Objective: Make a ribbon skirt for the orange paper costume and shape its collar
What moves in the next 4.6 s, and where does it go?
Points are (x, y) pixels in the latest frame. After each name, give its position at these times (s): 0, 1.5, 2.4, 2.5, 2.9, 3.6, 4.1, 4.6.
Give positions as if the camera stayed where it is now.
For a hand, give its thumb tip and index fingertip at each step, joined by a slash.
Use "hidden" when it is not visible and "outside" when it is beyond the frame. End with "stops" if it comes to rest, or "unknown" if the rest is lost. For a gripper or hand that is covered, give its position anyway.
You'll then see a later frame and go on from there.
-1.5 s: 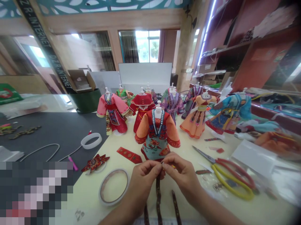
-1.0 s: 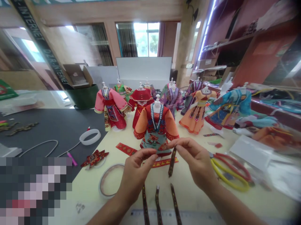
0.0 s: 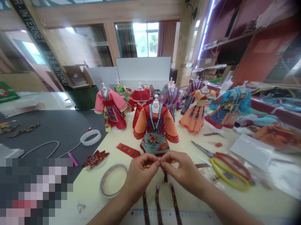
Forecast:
dark patterned ribbon strip: (165, 173) (165, 173) (160, 174) (160, 174) (161, 175) (161, 170) (156, 167) (161, 175)
left hand: (160, 161)/(159, 164) (161, 162)/(160, 163) (160, 161)/(160, 164) (160, 161)/(160, 165) (161, 164)/(161, 167) (160, 160)/(158, 162) (156, 155)/(155, 157) (161, 164)/(160, 165)
right hand: (162, 163)/(161, 167) (162, 161)/(164, 167) (164, 161)/(160, 166) (164, 161)/(160, 166) (165, 163)/(162, 168) (165, 158)/(165, 164) (166, 164)/(169, 173) (175, 212)/(177, 220)

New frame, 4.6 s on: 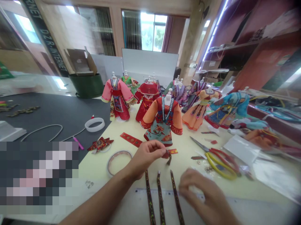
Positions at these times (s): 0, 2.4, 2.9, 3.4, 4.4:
dark patterned ribbon strip: (169, 157) (177, 198) (178, 201) (175, 202) (175, 202)
left hand: (168, 150)/(166, 151) (163, 169)/(163, 174) (164, 169)/(163, 174) (163, 168)/(163, 170) (151, 167)/(153, 173)

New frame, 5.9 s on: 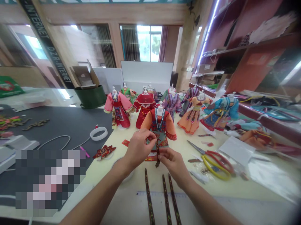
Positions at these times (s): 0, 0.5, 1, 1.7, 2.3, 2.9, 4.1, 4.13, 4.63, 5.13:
dark patterned ribbon strip with pale tip: (158, 154) (158, 148) (158, 147) (158, 145) (158, 143) (157, 142) (157, 148) (157, 149) (160, 181) (159, 194)
left hand: (154, 139)/(155, 140) (157, 131)/(157, 133) (158, 130)/(158, 132) (159, 133)/(159, 135) (157, 131)/(157, 133) (156, 131)/(156, 132) (156, 141)/(155, 144) (156, 142)/(155, 145) (159, 166)/(156, 167) (160, 181)/(158, 180)
right hand: (158, 155)/(157, 152) (158, 153)/(158, 150) (158, 156)/(158, 151) (161, 157)/(158, 153) (160, 157)/(157, 154) (159, 157)/(157, 155) (164, 151)/(162, 153) (165, 151)/(163, 152) (163, 172)/(156, 170) unknown

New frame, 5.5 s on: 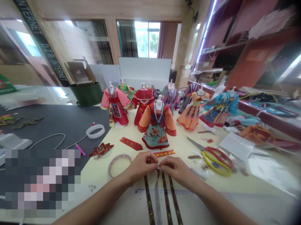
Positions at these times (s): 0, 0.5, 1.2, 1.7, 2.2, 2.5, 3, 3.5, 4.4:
dark patterned ribbon strip with pale tip: (158, 184) (156, 176) (155, 176) (155, 177) (154, 175) (154, 176) stops
left hand: (159, 166)/(158, 164) (157, 165)/(158, 158) (158, 166)/(159, 169) stops
right hand: (163, 167)/(160, 171) (159, 165)/(160, 169) (160, 161)/(161, 165) (161, 161)/(162, 165) (165, 162)/(162, 163) (163, 163)/(159, 164) (162, 163)/(160, 167) (162, 161)/(160, 166) (166, 159)/(166, 162)

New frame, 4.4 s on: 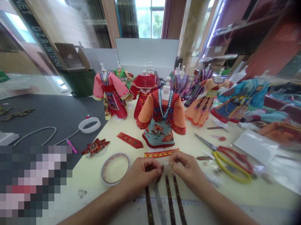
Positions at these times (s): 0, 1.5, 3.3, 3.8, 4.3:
dark patterned ribbon strip with pale tip: (157, 187) (161, 206) (162, 223) (161, 217) (161, 217)
left hand: (162, 172)/(162, 174) (168, 178)/(166, 178) (155, 183)/(158, 173) (153, 181)/(155, 175) outside/(154, 196)
right hand: (172, 163)/(172, 167) (196, 206)/(190, 210) unknown

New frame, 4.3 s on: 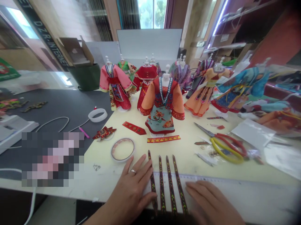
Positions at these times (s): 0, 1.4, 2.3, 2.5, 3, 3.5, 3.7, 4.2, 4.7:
dark patterned ribbon strip: (152, 182) (156, 183) (156, 184) (156, 184) (156, 183) (157, 183) (157, 183) (157, 185) (158, 187)
left hand: (152, 192)/(156, 169) (155, 190)/(159, 168) (161, 193)/(164, 166) (162, 192)/(165, 167) (158, 187)/(161, 167) (157, 189)/(161, 170) (157, 189)/(162, 169) (163, 197)/(166, 170) (165, 198)/(168, 170)
right hand: (190, 204)/(180, 187) (178, 190)/(170, 172) (177, 189)/(170, 170) (178, 190)/(171, 170) (179, 189)/(171, 170) (177, 188)/(169, 170) (177, 187)/(169, 169) (174, 189)/(166, 170) (174, 188)/(165, 169)

